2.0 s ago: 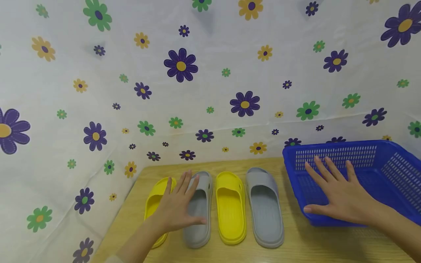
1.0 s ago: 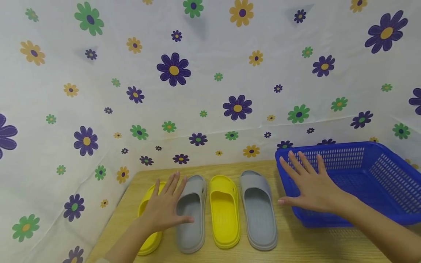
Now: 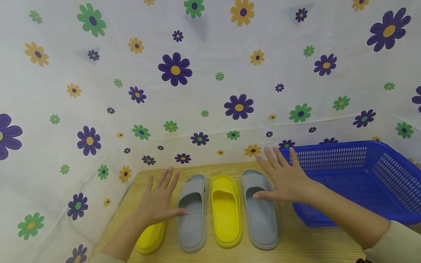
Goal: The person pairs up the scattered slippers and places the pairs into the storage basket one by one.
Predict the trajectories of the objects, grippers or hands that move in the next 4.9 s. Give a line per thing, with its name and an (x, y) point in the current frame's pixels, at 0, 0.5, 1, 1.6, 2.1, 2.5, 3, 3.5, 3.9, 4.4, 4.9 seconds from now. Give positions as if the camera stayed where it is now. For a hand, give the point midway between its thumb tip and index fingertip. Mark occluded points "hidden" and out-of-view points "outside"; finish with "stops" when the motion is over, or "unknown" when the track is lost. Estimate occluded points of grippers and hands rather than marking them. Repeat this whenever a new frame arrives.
left hand: (179, 187) (173, 186) (165, 186) (162, 186) (162, 187) (162, 188) (160, 195) (159, 196) (158, 197) (160, 197) (161, 195)
right hand: (246, 171) (234, 170) (222, 171) (213, 173) (209, 178) (208, 184) (210, 185) (210, 187) stops

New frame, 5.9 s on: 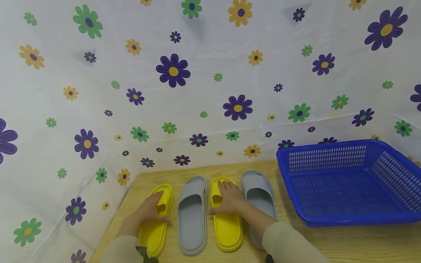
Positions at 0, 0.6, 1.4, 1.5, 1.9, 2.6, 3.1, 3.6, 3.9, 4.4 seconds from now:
yellow slipper: (155, 220) (155, 221) (156, 223) (155, 224) (155, 224) (156, 226) (156, 227) (156, 228) stops
yellow slipper: (227, 213) (227, 215) (228, 217) (228, 217) (228, 218) (228, 219) (228, 220) (229, 222) hidden hidden

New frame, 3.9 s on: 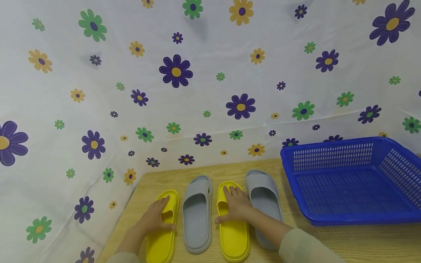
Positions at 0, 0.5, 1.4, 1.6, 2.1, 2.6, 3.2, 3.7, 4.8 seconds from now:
yellow slipper: (162, 227) (162, 229) hidden hidden (163, 232) (163, 233) (163, 234) (163, 236) (164, 238)

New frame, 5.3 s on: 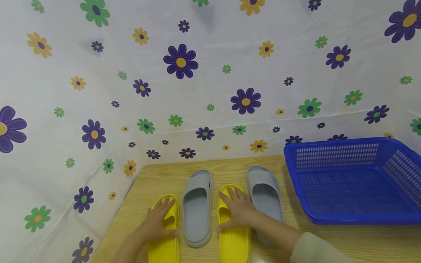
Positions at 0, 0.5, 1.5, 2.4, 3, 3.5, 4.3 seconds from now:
yellow slipper: (163, 232) (163, 231) (164, 233) (165, 237) (165, 239) (166, 241) (166, 243)
yellow slipper: (234, 226) (234, 226) (234, 228) (233, 232) (233, 234) (232, 236) hidden
left hand: (173, 209) (174, 209) (176, 210) (177, 213) (176, 215) stops

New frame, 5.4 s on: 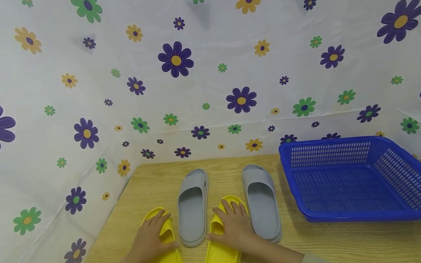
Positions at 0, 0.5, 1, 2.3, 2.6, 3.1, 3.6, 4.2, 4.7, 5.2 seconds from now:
yellow slipper: (160, 247) (161, 247) (161, 246) (160, 247) (156, 250) (151, 252) (147, 254) (144, 255) (141, 254) (139, 253)
yellow slipper: (225, 240) (225, 241) (224, 240) (222, 240) (221, 241) (218, 243) (216, 244) (216, 245) (213, 245) (212, 249)
left hand: (172, 221) (171, 220) (169, 224) (162, 236) (158, 237) (152, 239) (147, 241) (144, 240) unknown
right hand: (203, 215) (204, 218) (215, 227) (217, 230) (215, 231) (213, 232) (211, 232) (209, 233) stops

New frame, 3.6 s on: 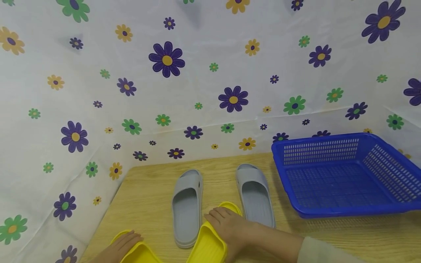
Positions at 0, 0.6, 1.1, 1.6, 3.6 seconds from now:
yellow slipper: (211, 245) (211, 246) (208, 246) (207, 249) (217, 257)
right hand: (206, 233) (204, 234) (201, 232) (202, 234) (209, 244)

